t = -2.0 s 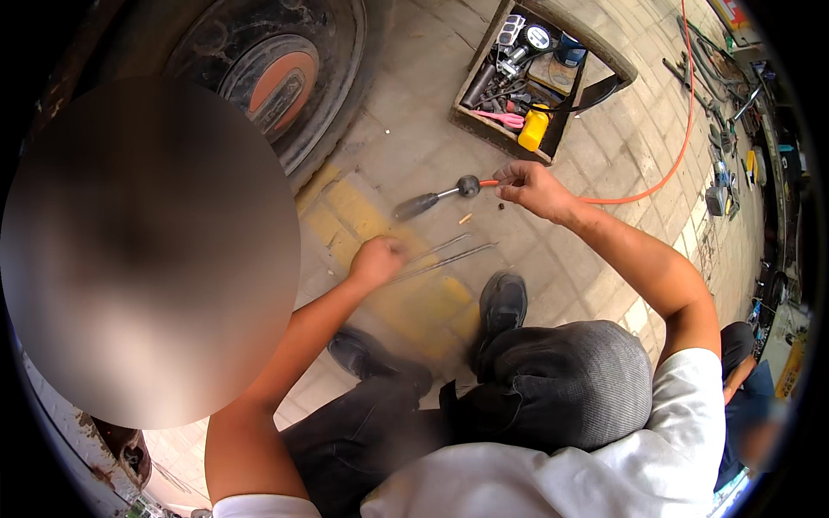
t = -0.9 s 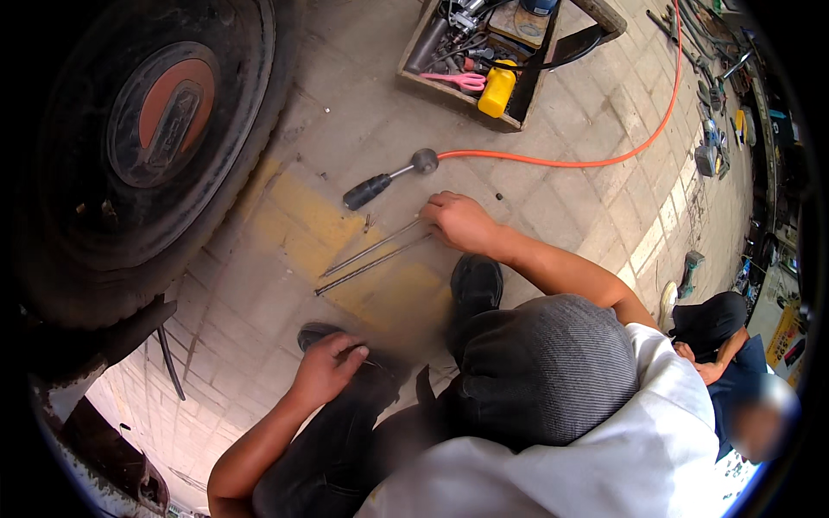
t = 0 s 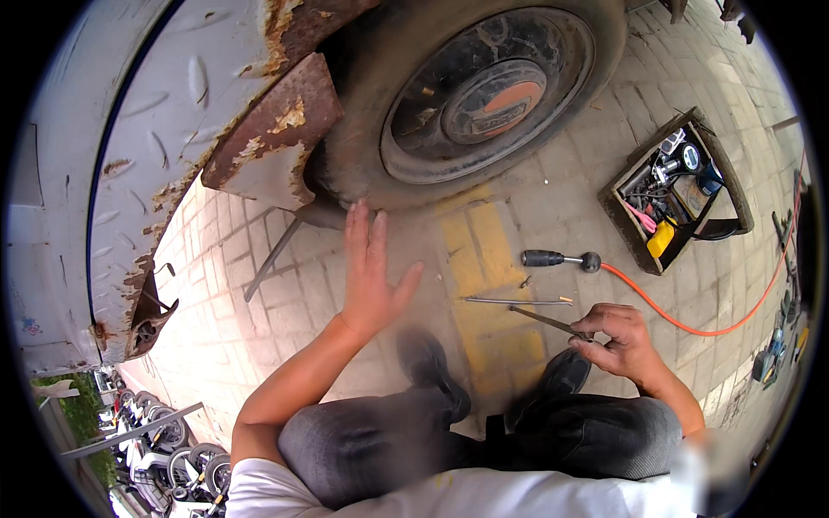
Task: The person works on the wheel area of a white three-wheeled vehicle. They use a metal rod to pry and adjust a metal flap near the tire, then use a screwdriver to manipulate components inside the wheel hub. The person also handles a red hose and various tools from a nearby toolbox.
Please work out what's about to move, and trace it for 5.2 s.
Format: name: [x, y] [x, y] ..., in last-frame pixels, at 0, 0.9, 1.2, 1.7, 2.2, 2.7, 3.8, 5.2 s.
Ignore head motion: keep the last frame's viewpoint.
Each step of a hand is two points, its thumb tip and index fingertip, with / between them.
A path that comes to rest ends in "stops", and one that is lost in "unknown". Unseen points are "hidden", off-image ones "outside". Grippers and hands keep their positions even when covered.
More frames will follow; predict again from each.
long twisted metal pry bar: [565, 328] [616, 158] [559, 186] [554, 174] [485, 277] [445, 275] [409, 276] [332, 191]
worn dark mud flap: hidden hidden hidden hidden [309, 216] [309, 216] [309, 216] [291, 206]
left hand: [417, 264]/[379, 216] [411, 150]/[322, 105] [392, 110]/[329, 90] [410, 123]/[335, 77] [392, 212]/[349, 186] [391, 206]/[357, 185] [384, 202]/[351, 175] [269, 238]/[253, 237]
right hand: [573, 341]/[575, 329] [653, 208]/[643, 160] [581, 200]/[554, 163] [568, 189]/[537, 167] [498, 289]/[482, 276] [453, 282]/[444, 274] [404, 282]/[397, 269] [517, 300]/[514, 296]

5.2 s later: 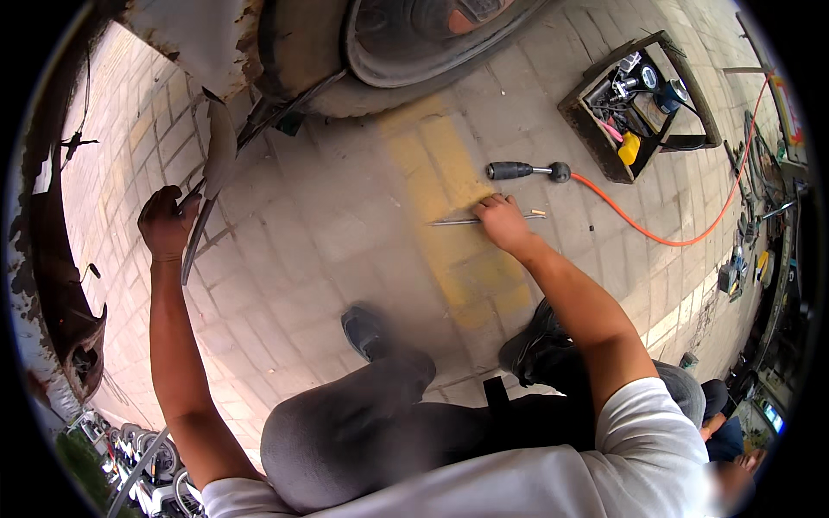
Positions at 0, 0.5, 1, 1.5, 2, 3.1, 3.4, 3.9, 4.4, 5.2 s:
long twisted metal pry bar: [266, 124] [277, 130] [281, 126] [284, 121] [297, 112] [304, 97] [192, 169] [199, 166] [198, 172] [202, 182]
short flat-tipped metal tire lever: [482, 220] [418, 228] [404, 185] [389, 167] [363, 165] [322, 171] [332, 170] [307, 161] [278, 159] [301, 153]
worn dark mud flap: [220, 142] [227, 108] [231, 115] [234, 104] [230, 104] [223, 108] [223, 98] [224, 106] [228, 119] [228, 139]
left hand: [198, 192]/[179, 196] [202, 191]/[178, 197] [203, 186]/[179, 191] [204, 184]/[178, 189] [204, 187]/[177, 193] [209, 186]/[188, 202] [199, 166]/[176, 176] [199, 168]/[178, 178] [201, 169]/[181, 184] [209, 177]/[188, 180]
right hand: [486, 220]/[482, 216] [431, 236]/[430, 229] [408, 218]/[407, 195] [390, 173]/[376, 182] [367, 162]/[353, 193] [341, 150]/[315, 182] [342, 164]/[324, 199] [334, 136]/[303, 173] [326, 115]/[289, 155] [336, 119]/[304, 162]

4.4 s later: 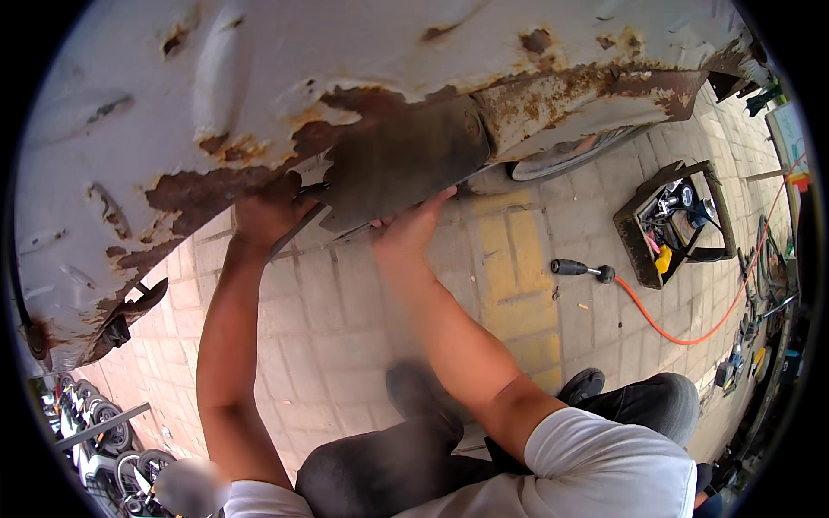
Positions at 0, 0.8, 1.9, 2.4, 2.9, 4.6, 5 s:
long twisted metal pry bar: [315, 189] [318, 201] [472, 273] [458, 265] [449, 165] [401, 197] [449, 158]
short flat-tipped metal tire lever: [408, 210] [430, 211] [494, 253] [489, 244] [475, 224] [476, 232] [473, 226]
worn dark mud flap: [404, 158] [399, 177] [421, 132] [421, 132] [405, 144] [413, 121] [389, 133]
left hand: [320, 187]/[290, 193] [327, 199]/[301, 192] [430, 355]/[419, 370] [426, 346]/[416, 357] [315, 217]/[293, 222] [327, 250]/[302, 262] [300, 199]/[277, 204]
right hand: [458, 185]/[414, 209] [466, 191]/[429, 220] [503, 214]/[499, 262] [500, 214]/[495, 263] [487, 211]/[466, 252] [483, 229]/[474, 270] [480, 213]/[460, 248]

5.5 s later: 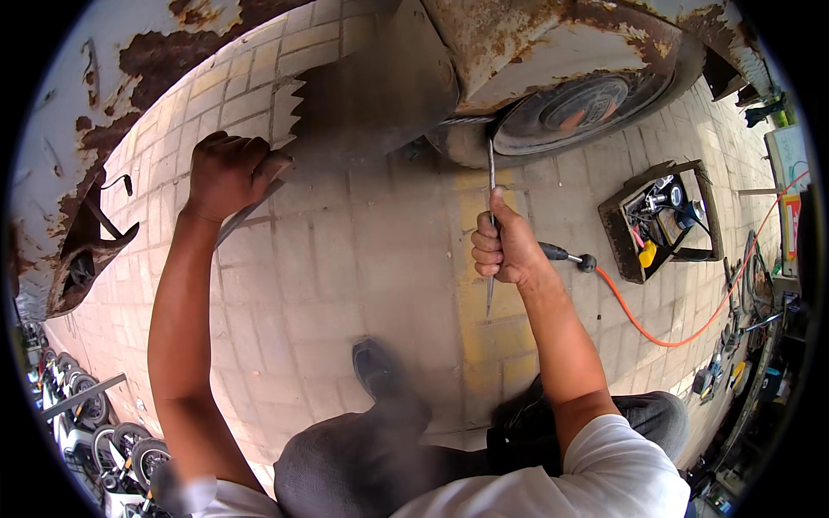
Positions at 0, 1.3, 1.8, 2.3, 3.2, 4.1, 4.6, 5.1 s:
long twisted metal pry bar: [447, 122] [438, 220] [434, 231] [399, 191] [349, 132] [344, 134] [344, 122] [345, 125]
short flat-tipped metal tire lever: [492, 218] [487, 221] [482, 223] [476, 219] [487, 221] [464, 208] [455, 225] [457, 204]
worn dark mud flap: [373, 91] [405, 86] [405, 86] [405, 86] [381, 74] [377, 82] [373, 71] [371, 71]
left hand: [285, 159]/[258, 162] [398, 298]/[388, 312] [392, 307]/[381, 322] [345, 237]/[328, 247] [289, 154]/[261, 156] [287, 153]/[257, 157] [284, 141]/[249, 147] [285, 143]/[252, 146]
right hand: [496, 188]/[497, 234] [490, 192]/[490, 233] [487, 193]/[486, 235] [484, 192]/[477, 234] [493, 186]/[487, 232] [480, 187]/[466, 227] [473, 200]/[460, 237] [474, 182]/[459, 216]

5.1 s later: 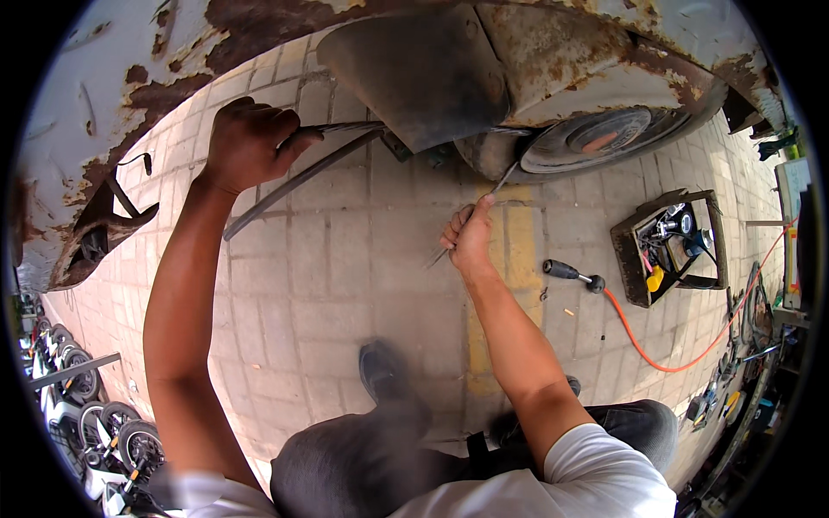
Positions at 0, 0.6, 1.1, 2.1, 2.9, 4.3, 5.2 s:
long twisted metal pry bar: [378, 126] [368, 123] [335, 108] [437, 230] [451, 224] [406, 129] [461, 240]
short flat-tipped metal tire lever: [475, 214] [454, 252] [601, 198] [686, 189] [691, 200] [545, 231] [531, 244]
worn dark mud flap: [417, 75] [419, 81] [422, 69] [497, 119] [497, 119] [420, 70] [428, 101]
left hand: [316, 136]/[281, 137] [308, 134]/[277, 136] [305, 112]/[281, 108] [392, 306]/[376, 325] [410, 293]/[398, 313] [319, 140]/[293, 140] [441, 297]/[434, 309]
right hand: [494, 194]/[476, 226] [469, 233]/[455, 267] [602, 189]/[584, 224] [688, 160]/[684, 197] [696, 157]/[693, 189] [540, 210]/[539, 227] [523, 222]/[524, 249]

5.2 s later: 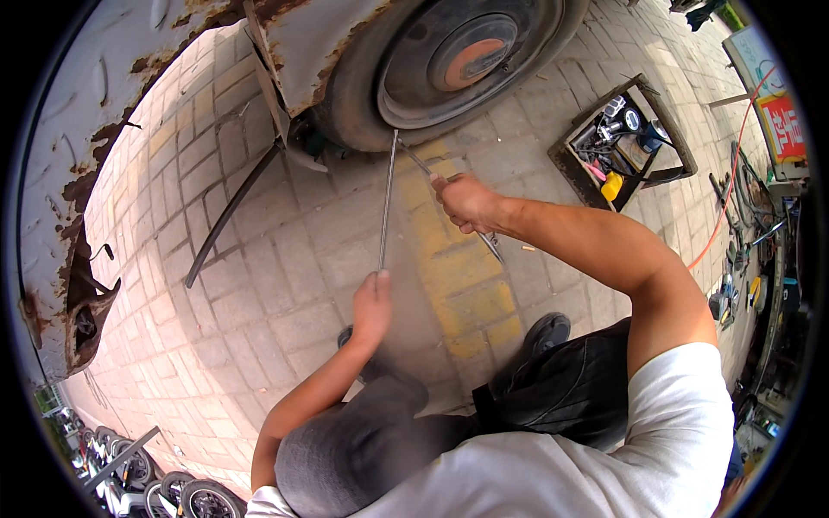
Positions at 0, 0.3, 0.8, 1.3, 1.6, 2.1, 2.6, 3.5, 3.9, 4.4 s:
long twisted metal pry bar: [386, 214] [344, 194] [298, 113] [290, 114] [332, 210] [349, 233] [360, 210] [291, 123] [280, 127] [338, 224]
short flat-tipped metal tire lever: [447, 194] [433, 205] [468, 194] [466, 182] [464, 185] [433, 188] [435, 187] [464, 190] stops
worn dark mud flap: [278, 117] [278, 117] [219, 107] [221, 109] [284, 123] [284, 123] [284, 123] [228, 104] [220, 112] [276, 129]
left hand: [384, 273]/[385, 286] [325, 253]/[318, 265] [204, 150]/[195, 144] [201, 168]/[191, 170] [307, 286]/[303, 306] [348, 299]/[348, 317] [358, 278]/[355, 300] [208, 159]/[190, 164] [200, 165]/[181, 172] [322, 300]/[321, 322]
right hand: [432, 176]/[442, 202] [413, 180]/[435, 209] [457, 177]/[461, 199] [446, 161]/[450, 184] [448, 164]/[457, 189] [413, 167]/[440, 199] [412, 167]/[442, 197] [450, 174]/[456, 196] [439, 159]/[448, 183] [442, 159]/[447, 183]

